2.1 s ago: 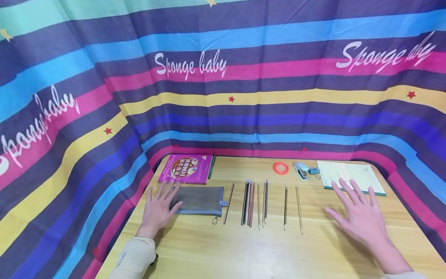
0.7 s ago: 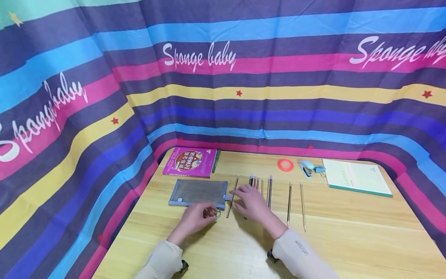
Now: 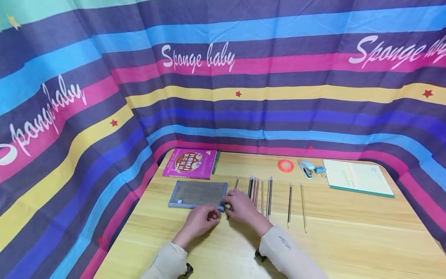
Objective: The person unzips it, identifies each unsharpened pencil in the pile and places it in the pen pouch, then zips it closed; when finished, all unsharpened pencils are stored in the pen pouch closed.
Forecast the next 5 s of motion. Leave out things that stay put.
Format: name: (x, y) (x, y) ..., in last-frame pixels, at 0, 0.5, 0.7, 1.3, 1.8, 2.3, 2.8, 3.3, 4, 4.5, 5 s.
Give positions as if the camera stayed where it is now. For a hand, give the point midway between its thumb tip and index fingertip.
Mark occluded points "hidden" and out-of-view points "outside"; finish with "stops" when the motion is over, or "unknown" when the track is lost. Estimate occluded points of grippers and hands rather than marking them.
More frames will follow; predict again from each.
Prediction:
left hand: (218, 222) (217, 222) (217, 219) (217, 213) (217, 211) (217, 211) (216, 209) (217, 209) (215, 209) stops

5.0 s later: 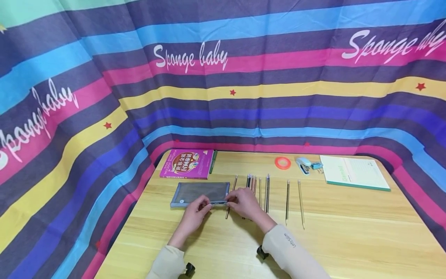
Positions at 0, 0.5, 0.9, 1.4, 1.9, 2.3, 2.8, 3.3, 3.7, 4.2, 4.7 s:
gray mesh pen pouch: (201, 194) (201, 194) (202, 194) (205, 192) (207, 192) (208, 191) (211, 190) (212, 190) (212, 190) (212, 190) (210, 194)
left hand: (209, 208) (207, 209) (204, 209) (198, 208) (194, 208) (189, 208) (178, 206) (173, 209) (174, 208) (174, 209) (177, 211)
right hand: (225, 206) (225, 205) (226, 204) (231, 202) (233, 201) (234, 199) (239, 195) stops

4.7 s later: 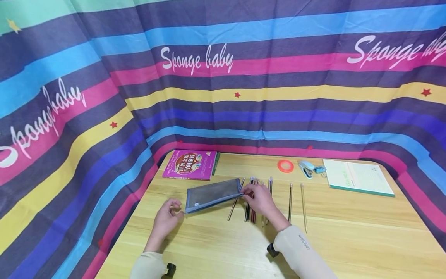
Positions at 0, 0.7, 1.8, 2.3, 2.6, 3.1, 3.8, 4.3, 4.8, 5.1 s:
gray mesh pen pouch: (213, 195) (213, 196) (211, 199) (210, 199) (210, 200) (211, 202) stops
left hand: (180, 212) (209, 208) (209, 209) (209, 212) (208, 211) (211, 210) (212, 207) stops
right hand: (242, 197) (239, 198) (238, 199) (236, 200) (235, 199) (248, 194) (299, 199) (306, 200) (296, 200) (284, 198)

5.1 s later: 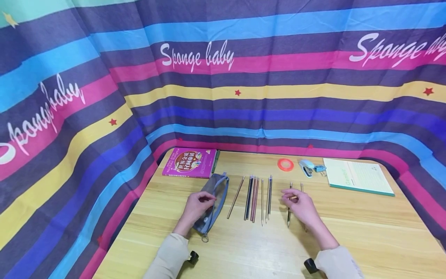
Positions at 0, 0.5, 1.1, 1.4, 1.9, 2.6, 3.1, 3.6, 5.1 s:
right hand: (283, 197) (271, 198) (257, 198) (257, 199) (258, 199) (256, 198) (260, 200) (261, 201) (255, 203)

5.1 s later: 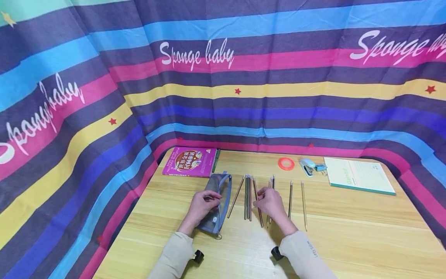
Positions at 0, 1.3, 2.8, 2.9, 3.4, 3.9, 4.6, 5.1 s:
red striped unsharpened pencil: (258, 203) (241, 205) (227, 203) (227, 203) (226, 203) hidden hidden hidden
right hand: (256, 202) (242, 194) (227, 202) (226, 203) (226, 203) (229, 201) (250, 192) (250, 195)

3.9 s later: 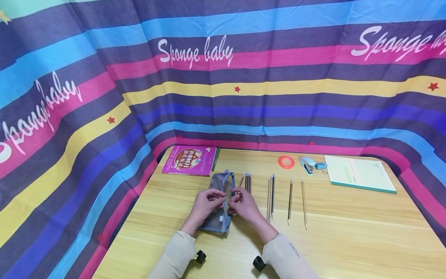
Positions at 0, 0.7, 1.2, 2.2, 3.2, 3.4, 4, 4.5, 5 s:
red striped unsharpened pencil: (250, 188) (250, 188) (248, 198) (252, 199) (253, 196) (250, 196) (239, 195) (233, 199) (229, 199)
right hand: (228, 199) (250, 190) (250, 194) (251, 196) (253, 192) (250, 190) (238, 194) (230, 201) (227, 204)

